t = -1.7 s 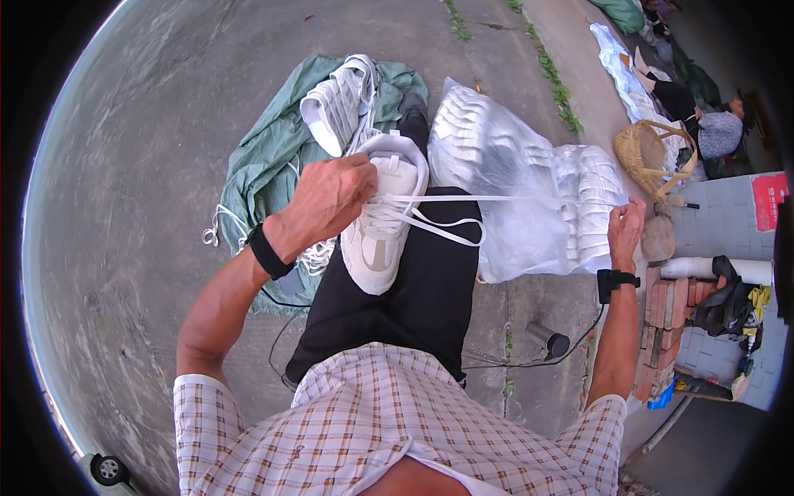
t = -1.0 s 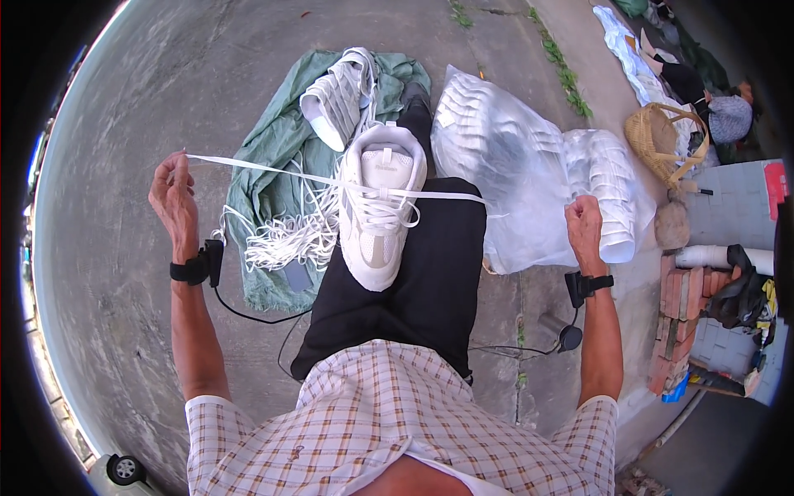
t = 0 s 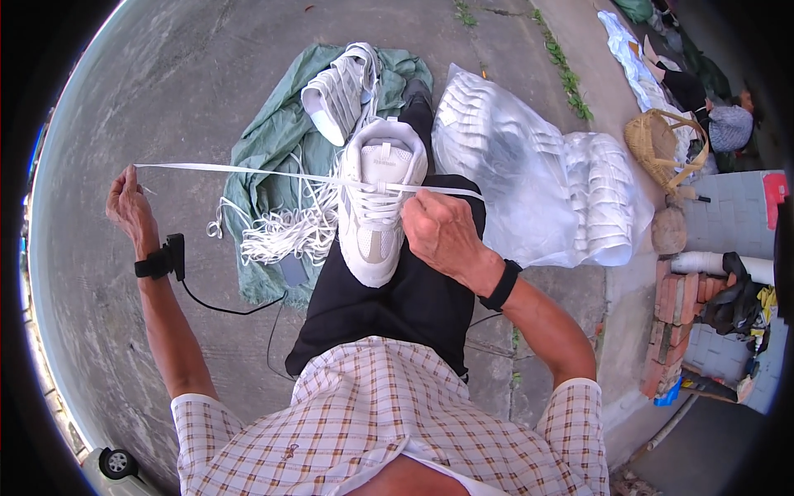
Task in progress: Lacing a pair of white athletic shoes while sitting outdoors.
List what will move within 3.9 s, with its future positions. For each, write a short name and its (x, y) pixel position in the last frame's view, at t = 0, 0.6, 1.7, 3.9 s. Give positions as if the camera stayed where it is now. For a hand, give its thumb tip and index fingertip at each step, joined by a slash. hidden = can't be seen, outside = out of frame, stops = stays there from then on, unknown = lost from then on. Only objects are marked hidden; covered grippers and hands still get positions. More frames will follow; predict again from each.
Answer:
flat white shoelace: (373, 190) (388, 192) (385, 200) (388, 200)
left hand: (138, 162)/(144, 167) (369, 191)/(370, 173) (374, 176)/(367, 169) (366, 178)/(370, 167)
right hand: (412, 214)/(423, 221) (425, 205)/(433, 205) (408, 205)/(407, 199) (413, 221)/(416, 219)

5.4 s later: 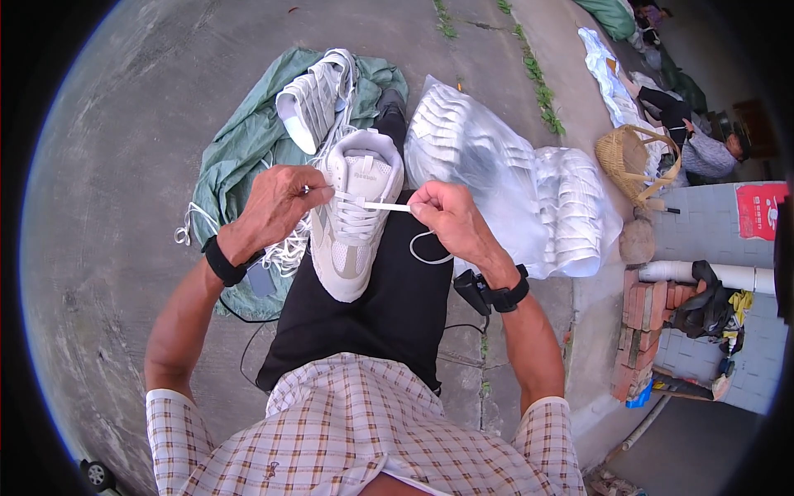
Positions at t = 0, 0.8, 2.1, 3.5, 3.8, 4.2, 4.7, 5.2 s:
left hand: (324, 201)/(318, 195) (308, 194)/(301, 189) (213, 218)/(224, 222) (179, 195)/(188, 191) (296, 187)/(304, 186) (324, 202)/(322, 211) (336, 192)/(343, 175) (341, 209)/(336, 201)
right hand: (417, 207)/(417, 215) (530, 220)/(530, 222) (620, 261)/(611, 258) (398, 216)/(400, 217) (395, 205)/(398, 204) (396, 206)/(400, 208) (399, 202)/(400, 193) (393, 215)/(405, 212)

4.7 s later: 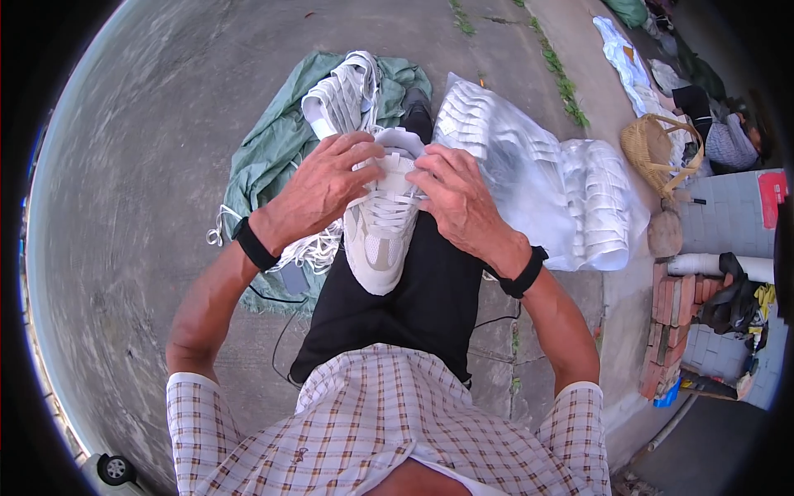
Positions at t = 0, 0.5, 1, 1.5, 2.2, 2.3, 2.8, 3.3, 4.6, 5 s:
flat white shoelace: (391, 203) (392, 214) (396, 209) (389, 209) (410, 204) (415, 203) (401, 207) (394, 202) (393, 196) (385, 202)
left hand: (366, 189)/(372, 172) (371, 205)/(366, 197) (395, 161)/(396, 170) (385, 153)/(388, 162) (387, 156)/(390, 166) (395, 155)/(397, 165) (389, 152)/(391, 161) (223, 119)/(230, 117) (48, 225)/(55, 194) (185, 169)/(189, 174)
right hand: (426, 197)/(427, 187) (422, 210)/(434, 207) (384, 137)/(392, 142) (410, 192)/(413, 185) (604, 189)/(606, 190) (617, 201)/(619, 202) (438, 214)/(443, 209) (454, 234)/(460, 224) (530, 195)/(531, 186) (569, 193)/(566, 182)

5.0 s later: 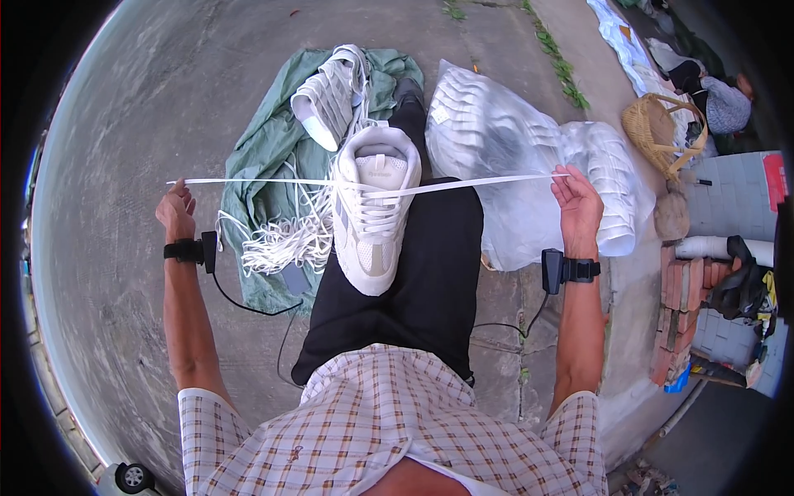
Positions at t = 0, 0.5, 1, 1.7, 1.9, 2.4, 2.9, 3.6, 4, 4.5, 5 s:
flat white shoelace: (376, 198) (376, 200) (377, 198) (375, 200) (372, 200) (375, 202) (379, 206) (382, 204) (373, 204) (396, 190) (398, 187)
left hand: (176, 180)/(182, 183) (161, 203)/(166, 197) (174, 187)/(181, 177) (314, 182)/(323, 190) (330, 190)/(335, 196) (345, 197)/(343, 201) (349, 196)/(356, 174) (385, 168)/(381, 174) (365, 148)/(371, 156) (369, 153)/(375, 161) (365, 163)/(372, 160)
right hand: (570, 178)/(567, 167) (621, 186)/(614, 176) (463, 180)/(462, 177) (420, 192)/(422, 197) (414, 197)/(419, 199) (413, 196)/(420, 198) (418, 190)/(413, 177) (361, 127)/(369, 128) (381, 184)/(375, 174) (523, 146)/(526, 140) (562, 148)/(557, 146)

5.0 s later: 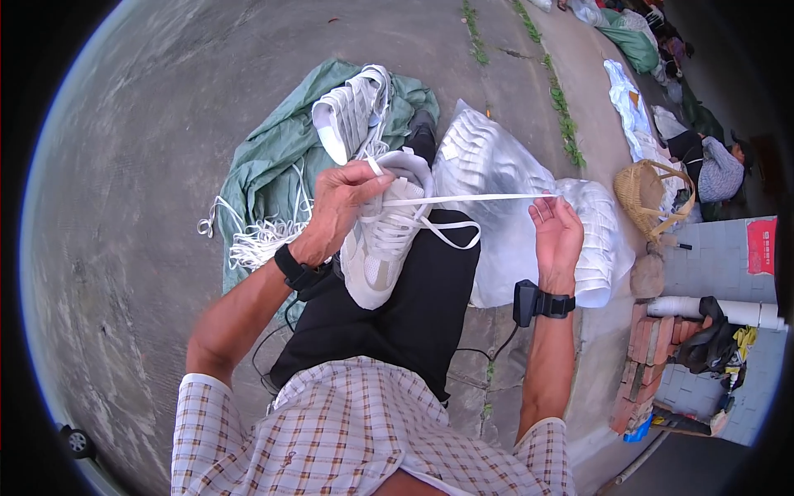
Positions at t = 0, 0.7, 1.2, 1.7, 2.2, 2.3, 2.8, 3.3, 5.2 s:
flat white shoelace: (408, 211) (391, 209) (389, 211) stops
left hand: (386, 183)/(393, 181) (217, 161)/(229, 154) (234, 155)/(246, 149) (245, 155)/(255, 144) (290, 172)/(300, 166) (298, 177)/(310, 175) (333, 188)/(340, 196) (357, 206)/(355, 212) (359, 187)/(364, 182)
right hand: (559, 200)/(554, 197) (566, 183)/(556, 178) (460, 204)/(459, 200) (438, 213)/(437, 205) (437, 208)/(437, 201) (437, 210)/(438, 202) (422, 208)/(429, 195) (410, 192)/(407, 189) (427, 210)/(422, 194)

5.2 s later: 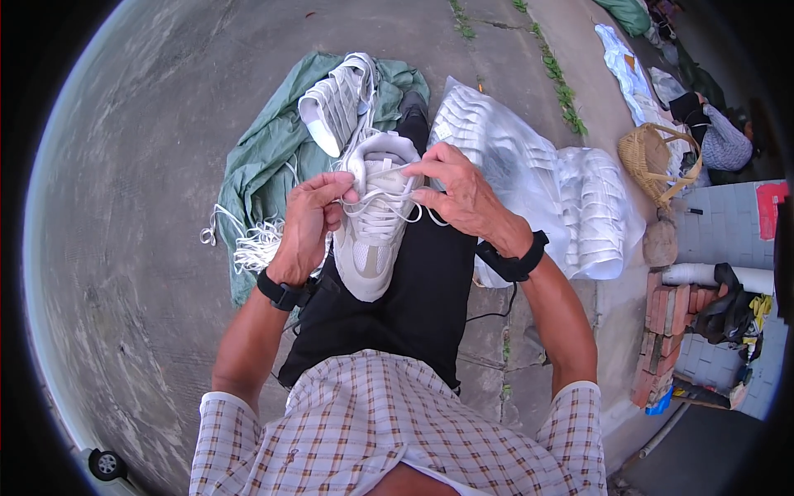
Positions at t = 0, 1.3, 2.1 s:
flat white shoelace: (381, 205) (408, 185) (387, 200)
left hand: (347, 179)/(352, 172) (394, 226)/(398, 207) (330, 181)/(338, 179)
right hand: (419, 194)/(413, 178) (472, 120)/(471, 123) (422, 211)/(424, 197)

